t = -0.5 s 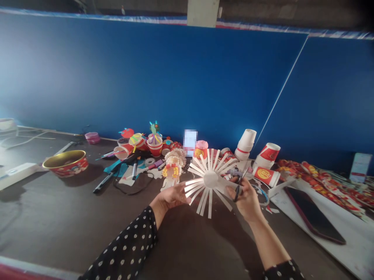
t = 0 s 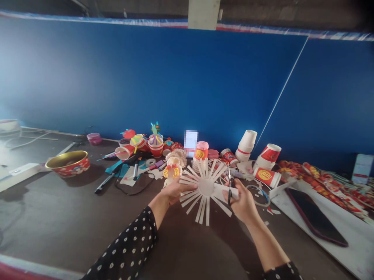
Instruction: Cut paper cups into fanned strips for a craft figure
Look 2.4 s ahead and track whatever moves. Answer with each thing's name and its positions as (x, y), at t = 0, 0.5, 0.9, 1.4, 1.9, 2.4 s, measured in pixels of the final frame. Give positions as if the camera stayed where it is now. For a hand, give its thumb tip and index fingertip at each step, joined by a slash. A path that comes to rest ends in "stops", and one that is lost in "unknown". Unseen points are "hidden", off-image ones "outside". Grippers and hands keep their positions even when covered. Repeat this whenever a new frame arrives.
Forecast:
black-handled scissors: (230, 186) (235, 185) (236, 183) (240, 183) (234, 183) (238, 181)
right hand: (225, 192)/(226, 186) (223, 194)/(226, 188) (223, 190)/(227, 184) (226, 187)/(229, 184) (221, 188)/(225, 187) (226, 184)/(228, 183)

